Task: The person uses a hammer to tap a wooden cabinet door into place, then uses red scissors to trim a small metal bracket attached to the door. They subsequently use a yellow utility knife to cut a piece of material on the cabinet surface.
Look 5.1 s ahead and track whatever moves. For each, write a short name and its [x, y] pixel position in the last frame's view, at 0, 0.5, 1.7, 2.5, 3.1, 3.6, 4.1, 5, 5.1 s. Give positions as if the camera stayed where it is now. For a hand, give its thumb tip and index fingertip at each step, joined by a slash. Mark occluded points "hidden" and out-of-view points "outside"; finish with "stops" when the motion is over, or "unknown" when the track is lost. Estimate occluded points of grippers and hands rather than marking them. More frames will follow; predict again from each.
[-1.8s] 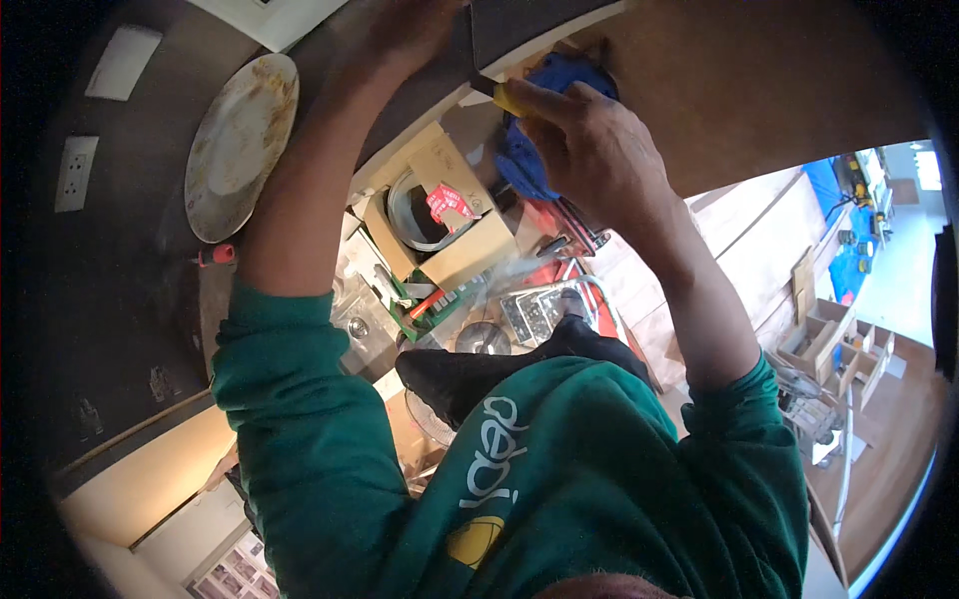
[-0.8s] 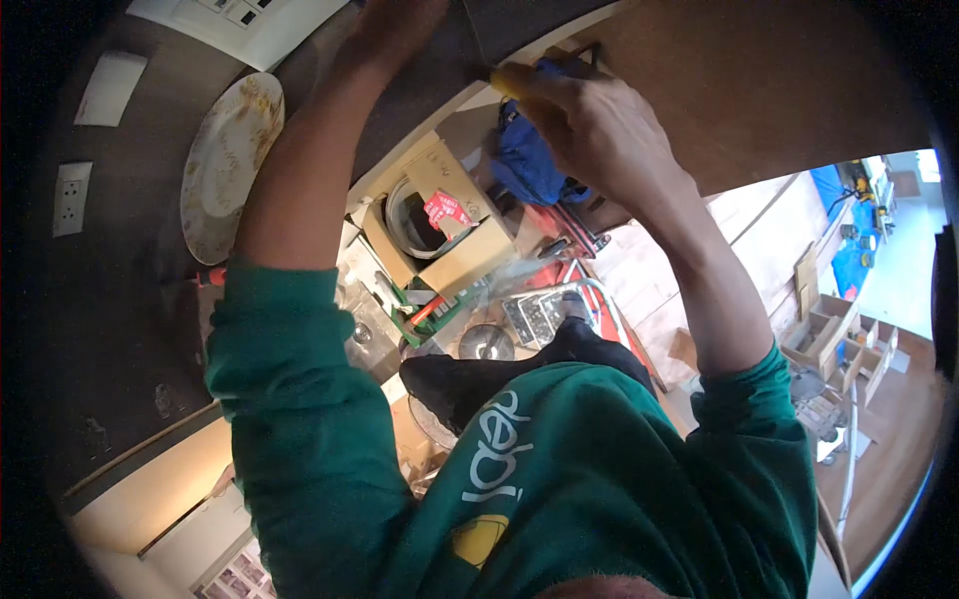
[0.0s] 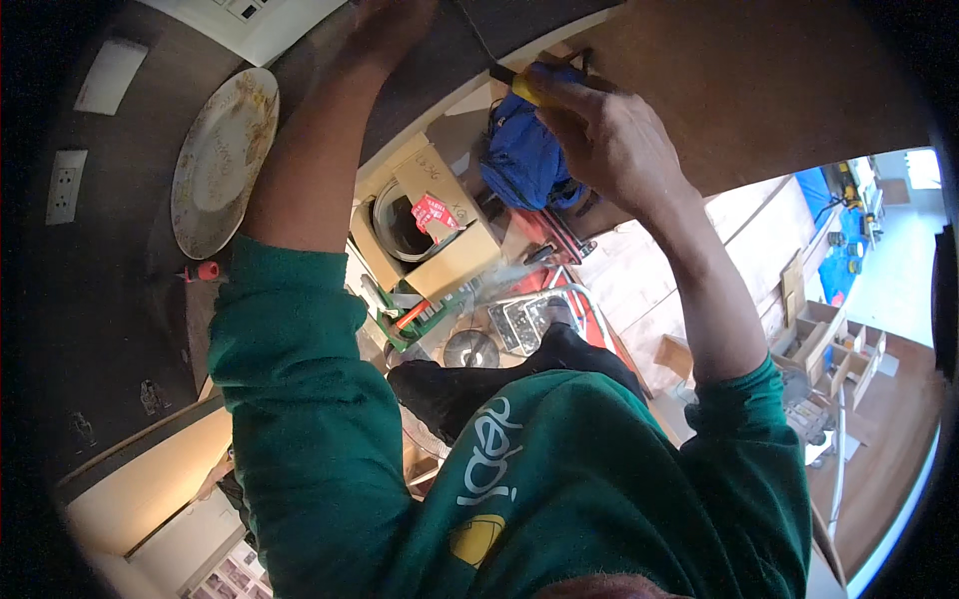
yellow utility knife: [527, 88] [533, 123] [520, 97] [520, 67] [526, 66] [535, 56] [544, 53] [566, 58] [569, 54]
thin strip of edge banding: [474, 30] [462, 47] [469, 10] [485, 25] [496, 34] [499, 23] [505, 19] [516, 12] [519, 10]
left hand: outside [391, 117]/[365, 67] [448, 52]/[466, 39] [458, 25]/[469, 13] [480, 21]/[478, 11] [491, 7]/outside outside outside outside
right hand: [546, 115]/[528, 84] [548, 154]/[539, 115] [554, 132]/[537, 95] [539, 98]/[523, 74] [549, 94]/[534, 70] [560, 90]/[544, 67] [565, 86]/[549, 64] [587, 79]/[571, 54] [585, 70]/[568, 45]

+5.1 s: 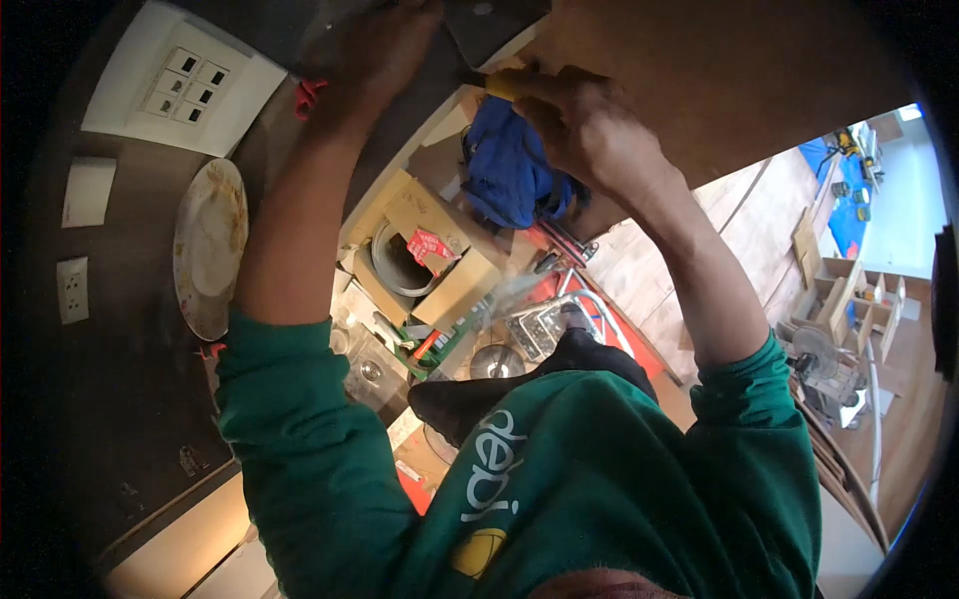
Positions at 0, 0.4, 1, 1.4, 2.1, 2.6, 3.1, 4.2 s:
yellow utility knife: [503, 87] [508, 81] [519, 74] [529, 68] [510, 48] [526, 45] stops
thin strip of edge banding: [454, 45] [454, 39] [465, 31] [473, 30] hidden hidden hidden outside
left hand: [437, 8]/outside [427, 10]/outside outside outside outside outside outside [502, 40]/[515, 18]
right hand: [522, 100]/[501, 78] [536, 103]/[517, 79] [537, 90]/[516, 66] [547, 90]/[526, 69] [536, 68]/[520, 46] [543, 65]/[529, 40] stops

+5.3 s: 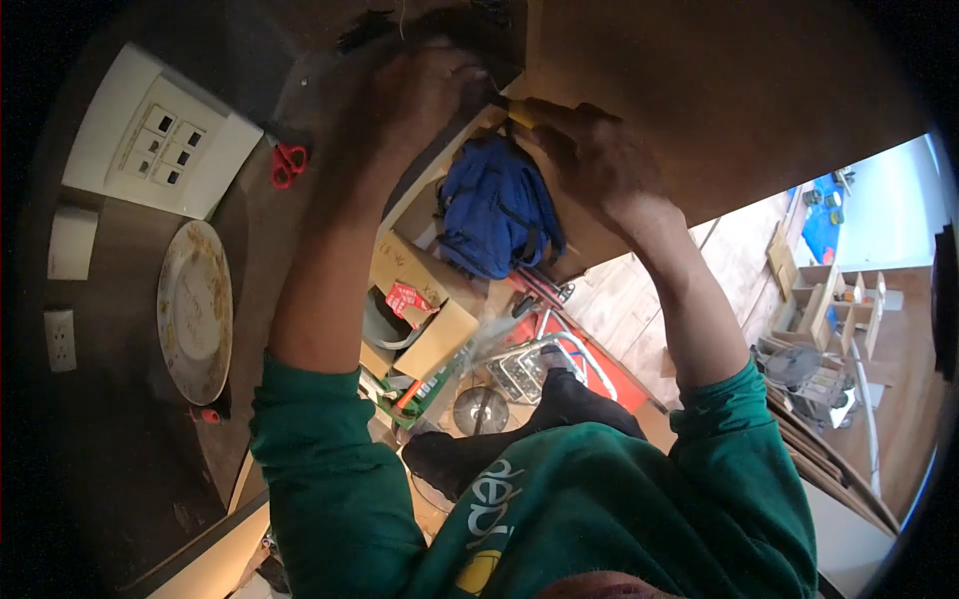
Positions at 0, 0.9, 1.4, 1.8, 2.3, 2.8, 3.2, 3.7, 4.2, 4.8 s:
yellow utility knife: [521, 112] [515, 94] [513, 94] [521, 101] [520, 100] [554, 144] [580, 314] [601, 339] [616, 338] [516, 127]
thin strip of edge banding: [403, 21] [396, 23] [395, 26] [388, 28] [379, 32] [362, 44] [496, 73] [510, 61] hidden hidden
left hand: [475, 69]/[474, 64] [461, 59]/[468, 52] [471, 52]/[469, 38] [464, 47]/[460, 30] [461, 35]/[451, 14] [463, 30]/[450, 6] [507, 82]/[488, 55] [512, 70]/[492, 61] [563, 376]/[558, 364] [485, 427]/[470, 412]
right hand: [540, 139]/[527, 110] [542, 120]/[528, 94] [541, 115]/[529, 90] [552, 118]/[542, 94] [559, 116]/[552, 95] [588, 172]/[584, 143] [570, 319]/[572, 306] [593, 342]/[593, 331] [600, 339]/[602, 324] [508, 123]/[514, 105]

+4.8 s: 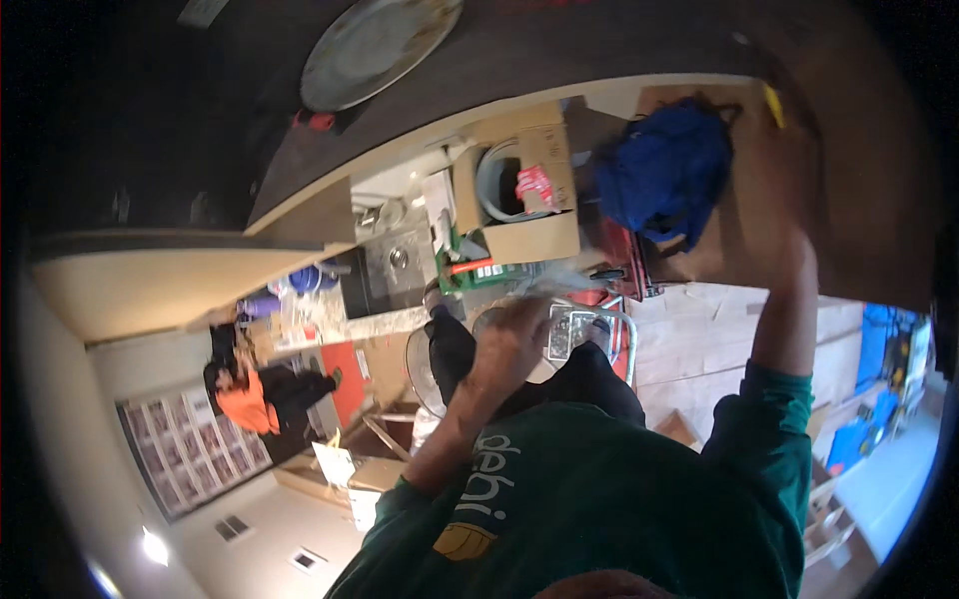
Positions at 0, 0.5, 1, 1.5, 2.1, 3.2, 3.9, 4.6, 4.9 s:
yellow utility knife: [775, 106] [603, 184] [543, 108] [553, 138] [580, 173] [603, 0] [536, 37] stops
claw hammer with orange handle: [469, 267] [469, 267] [469, 267] [469, 267] [469, 267] [469, 267] [469, 267] [471, 266] [443, 282]
left hand: [549, 322]/[549, 298] [485, 162]/[447, 105] [377, 180]/[359, 166] [255, 242]/[260, 228] [273, 229]/[259, 230] [296, 209]/[262, 231] [388, 280]/[370, 264] [473, 366]/[455, 369] [468, 360]/[452, 362]
right hand: [751, 108]/[760, 103] [590, 191]/[593, 169] [531, 115]/[537, 87] [555, 110]/[569, 102] [580, 158]/[583, 144] [617, 10]/outside [516, 301]/[516, 298] [492, 265]/[488, 256] [459, 284]/[461, 276]

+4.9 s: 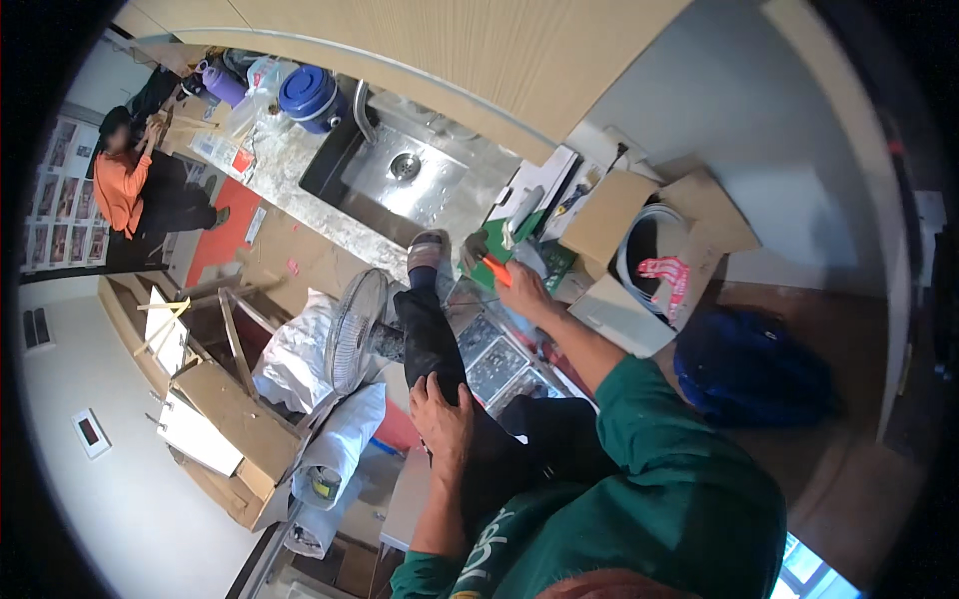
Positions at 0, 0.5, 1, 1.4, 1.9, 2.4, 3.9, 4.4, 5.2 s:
yellow utility knife: [910, 364] [910, 364] [910, 364] [910, 364] [910, 364] [910, 364] [910, 364] [925, 397] [853, 432]
claw hammer with orange handle: [496, 270] [648, 279] [639, 214] [635, 208] [615, 181] [613, 302] hidden hidden hidden
left hand: [461, 388]/[434, 373] [459, 362]/[438, 351] [453, 358]/[434, 351] [451, 356]/[433, 349] [451, 354]/[434, 347] [453, 362]/[434, 353] [759, 381]/[800, 341] [859, 370]/[897, 350] [874, 412]/[886, 396]
right hand: [500, 281]/[506, 273] [603, 290]/[637, 261] [623, 204]/[667, 177] [610, 193]/[649, 180] [617, 189]/[647, 180] [574, 314]/[590, 290] [896, 397]/[900, 382] [906, 412]/[904, 394] [868, 431]/[853, 427]

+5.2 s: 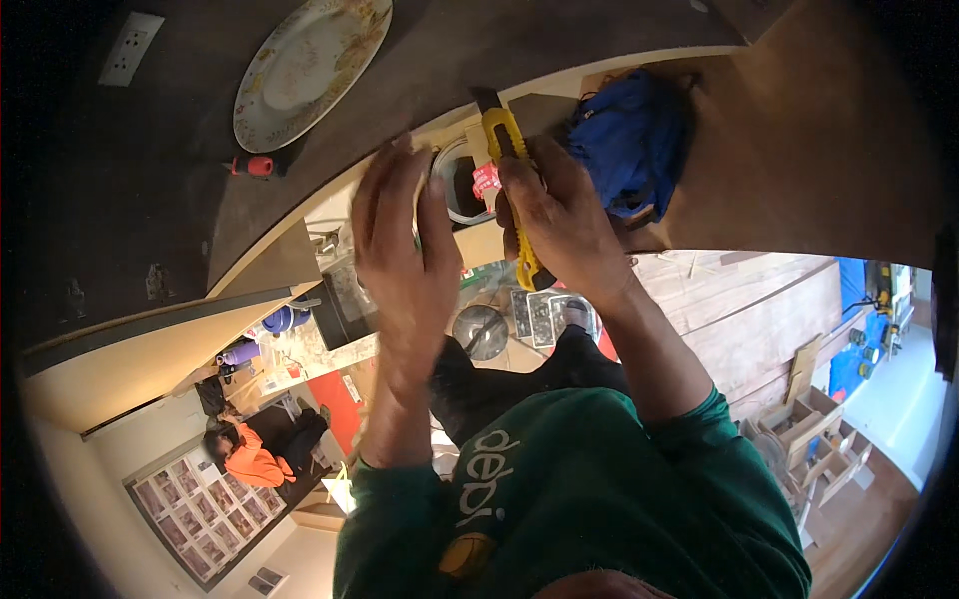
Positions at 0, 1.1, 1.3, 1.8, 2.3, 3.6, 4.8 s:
yellow utility knife: [511, 180] [483, 175] [486, 180] [465, 168] [475, 181] [538, 157] [549, 160]
left hand: [438, 181]/[429, 152] [446, 177]/[496, 161] [462, 201]/[501, 184] [429, 183]/[474, 169] [435, 199]/[483, 187] [403, 147]/[388, 119] [446, 134]/[447, 99]
right hand: [501, 164]/[504, 178] [467, 165]/[483, 165] [478, 180]/[488, 179] [447, 176]/[462, 179] [455, 183]/[468, 181] [507, 164]/[514, 162] [548, 140]/[531, 131]

